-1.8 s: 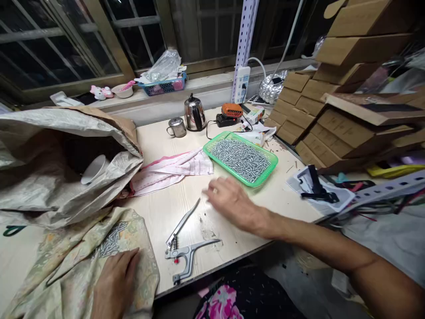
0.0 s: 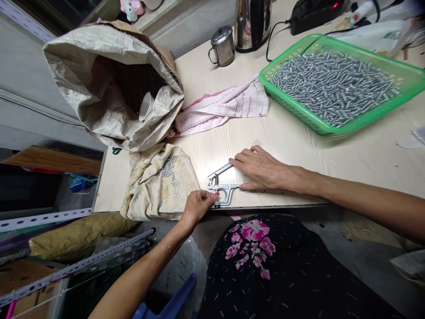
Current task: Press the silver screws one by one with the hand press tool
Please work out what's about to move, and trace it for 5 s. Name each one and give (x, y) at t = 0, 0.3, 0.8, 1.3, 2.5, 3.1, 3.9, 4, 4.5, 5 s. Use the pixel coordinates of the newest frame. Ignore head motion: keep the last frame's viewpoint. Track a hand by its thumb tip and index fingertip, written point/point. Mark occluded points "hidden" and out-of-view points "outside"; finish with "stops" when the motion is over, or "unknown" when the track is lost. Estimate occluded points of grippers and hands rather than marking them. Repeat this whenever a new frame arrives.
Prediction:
silver hand press tool: (228, 187) (229, 187) (238, 181) (237, 176) (217, 186) (222, 182) (224, 182) (224, 183) (224, 182) (233, 181)
left hand: (220, 195)/(215, 203) (226, 193)/(221, 181) (239, 183)/(240, 168) (237, 177)/(237, 169) (171, 179)/(172, 180) (207, 190)/(207, 194) (216, 190)/(214, 194) (216, 190)/(214, 195) (215, 190)/(214, 195) (234, 184)/(231, 163)
right hand: (239, 185)/(235, 168) (240, 184)/(229, 170) (243, 181)/(245, 170) (242, 176)/(243, 169) (233, 131)/(231, 130) (235, 182)/(236, 188) (236, 183)/(236, 187) (234, 184)/(235, 184) (233, 181)/(225, 162) (237, 183)/(230, 162)

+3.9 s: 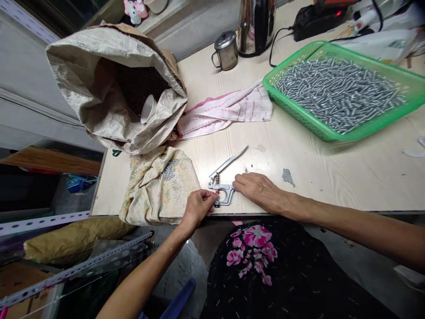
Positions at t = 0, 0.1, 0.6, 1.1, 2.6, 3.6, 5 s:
silver hand press tool: (228, 188) (228, 188) (228, 188) (238, 187) (223, 193) (224, 188) (227, 188)
left hand: (218, 195)/(216, 199) (218, 195)/(216, 199) (218, 194)/(216, 199) (237, 189)/(234, 168) (264, 232)/(261, 215) (171, 169)/(174, 170) (219, 197)/(215, 202)
right hand: (240, 188)/(239, 193) (237, 189)/(238, 189) (236, 187)/(228, 166) (241, 189)/(233, 166) (215, 193)/(218, 194) (231, 189)/(235, 188) (235, 187)/(237, 188)

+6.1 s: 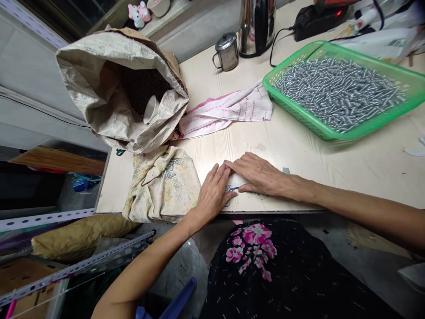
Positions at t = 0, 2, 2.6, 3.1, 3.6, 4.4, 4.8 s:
silver hand press tool: (232, 187) (207, 198) (207, 198) (207, 198) (207, 198) (207, 198) (219, 190)
small silver screw: hidden hidden hidden hidden hidden (163, 198) (211, 198)
left hand: (235, 193)/(234, 171) (175, 190)/(178, 183) (168, 181)/(171, 180) (168, 179)/(171, 180) (175, 195)/(176, 190) (165, 198)/(166, 196) (212, 197)/(210, 199)
right hand: (237, 189)/(226, 166) (202, 181)/(201, 183) (239, 162)/(237, 158) (209, 184)/(211, 186) (170, 189)/(174, 192) (172, 185)/(165, 181) (238, 192)/(240, 191)

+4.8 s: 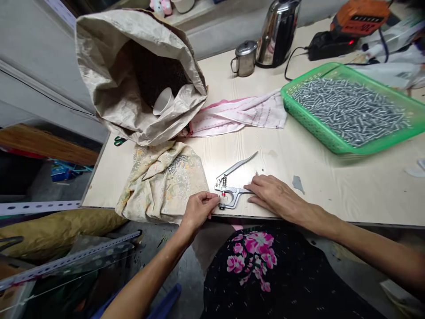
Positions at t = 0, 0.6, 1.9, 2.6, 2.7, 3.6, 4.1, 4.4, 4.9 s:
silver hand press tool: (235, 191) (242, 187) (241, 193) (242, 194) (243, 192) (255, 187) (235, 194) (233, 202) (236, 203)
left hand: (224, 197)/(219, 200) (226, 198)/(222, 202) (232, 205)/(224, 208) (226, 199)/(221, 204) (234, 197)/(231, 188) (252, 191)/(246, 186) (279, 228)/(270, 197) (282, 235)/(269, 206) (178, 186)/(180, 183)
right hand: (250, 195)/(250, 194) (254, 189)/(254, 197) (252, 200)/(238, 168) (249, 193)/(251, 181) (249, 193)/(250, 181) (254, 185)/(258, 187) (243, 166)/(245, 165) (225, 198)/(227, 198) (223, 192)/(221, 193)

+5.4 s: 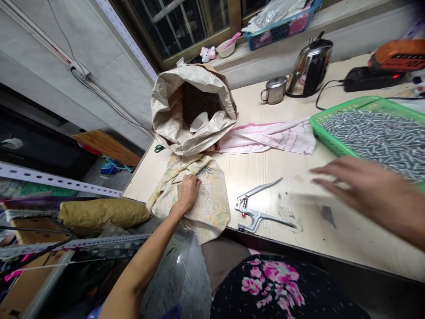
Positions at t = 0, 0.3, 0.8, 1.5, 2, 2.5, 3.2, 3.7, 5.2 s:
silver hand press tool: (256, 214) (256, 212) (258, 206) (261, 211) (261, 210) (261, 209) (274, 203) (258, 203) (265, 208)
small silver screw: hidden hidden (240, 210) (245, 219) (245, 219) hidden hidden hidden hidden
left hand: (199, 181)/(199, 182) (200, 180)/(201, 181) (243, 211)/(237, 213) (251, 221)/(243, 225) (250, 220)/(243, 224) (250, 213)/(246, 208) (270, 207)/(265, 202) (286, 230)/(284, 206) (192, 188)/(192, 189)

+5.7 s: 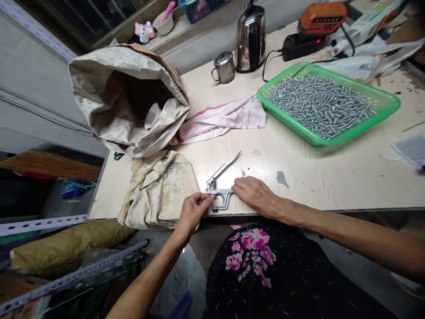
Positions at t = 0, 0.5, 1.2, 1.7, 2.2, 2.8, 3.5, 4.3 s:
silver hand press tool: (224, 192) (228, 190) (227, 191) (237, 188) (238, 185) (218, 196) (214, 200) (221, 197)
left hand: (216, 198)/(212, 201) (219, 199)/(214, 205) (216, 202)/(214, 208) (234, 194)/(235, 174) (235, 190)/(235, 185) (262, 218)/(254, 192) (163, 188)/(167, 188) (212, 204)/(210, 207)
right hand: (240, 189)/(238, 196) (241, 189)/(239, 197) (235, 192)/(228, 173) (242, 194)/(236, 174) (240, 185)/(243, 185) (228, 169)/(227, 170) (222, 170)/(215, 172) (234, 196)/(236, 201)

